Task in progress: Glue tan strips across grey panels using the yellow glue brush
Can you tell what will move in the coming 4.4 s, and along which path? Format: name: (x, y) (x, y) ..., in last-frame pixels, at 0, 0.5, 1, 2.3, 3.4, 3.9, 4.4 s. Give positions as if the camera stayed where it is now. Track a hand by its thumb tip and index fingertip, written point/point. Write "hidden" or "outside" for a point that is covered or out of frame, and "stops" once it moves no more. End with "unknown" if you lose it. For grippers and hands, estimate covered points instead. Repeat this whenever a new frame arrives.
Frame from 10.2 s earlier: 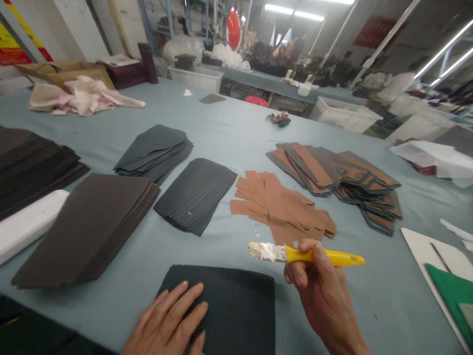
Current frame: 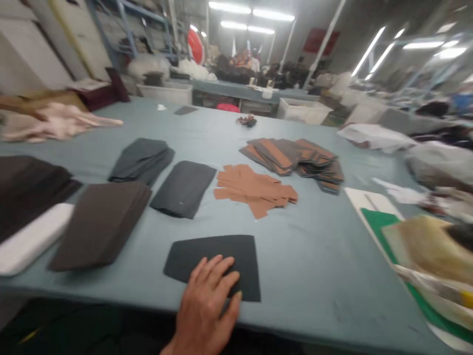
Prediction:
yellow glue brush: hidden hidden (195, 211) (124, 225) (125, 229) (115, 238) (108, 235)
left hand: (228, 287)/(237, 276) (224, 295)/(230, 284) (83, 269)/(87, 255) (88, 236)/(105, 230) stops

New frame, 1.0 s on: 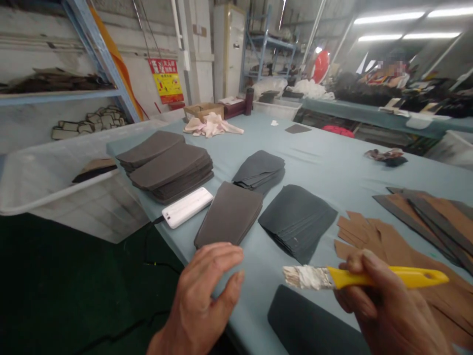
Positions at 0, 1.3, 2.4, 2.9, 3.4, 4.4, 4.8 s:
yellow glue brush: (362, 278) (277, 247) (276, 251) (269, 258) (268, 253) (284, 223) (290, 209)
left hand: (235, 269)/(245, 259) (226, 225)/(233, 225) (226, 226)/(233, 224) (226, 226)/(234, 224) (226, 225)/(234, 225) (224, 224)/(233, 222) (225, 224)/(233, 220)
right hand: (346, 257)/(339, 275) (262, 231)/(265, 253) (263, 234)/(265, 256) (256, 237)/(259, 267) (255, 233)/(257, 262) (270, 206)/(273, 226) (274, 194)/(279, 214)

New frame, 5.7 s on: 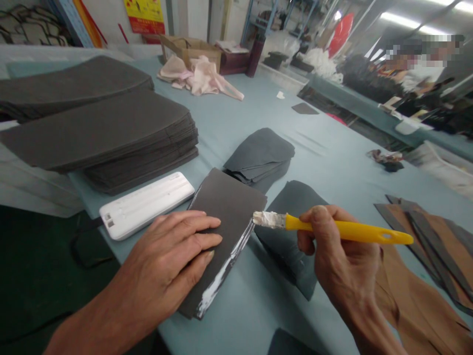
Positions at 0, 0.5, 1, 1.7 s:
yellow glue brush: (330, 228) (335, 198) (327, 212) (352, 240)
right hand: (310, 199)/(301, 224) (319, 176)/(310, 197) (312, 191)/(303, 213) (336, 212)/(319, 230)

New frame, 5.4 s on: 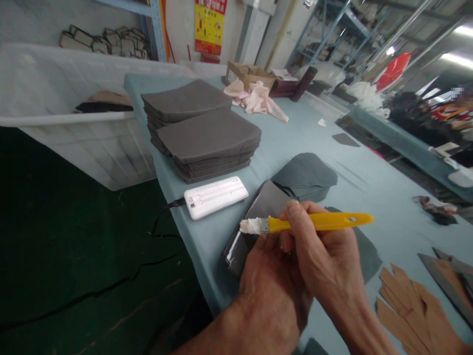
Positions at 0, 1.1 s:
yellow glue brush: (305, 223) (309, 167)
left hand: (310, 268)/(319, 237) (313, 278)/(298, 234)
right hand: (278, 198)/(284, 235) (304, 152)/(294, 172)

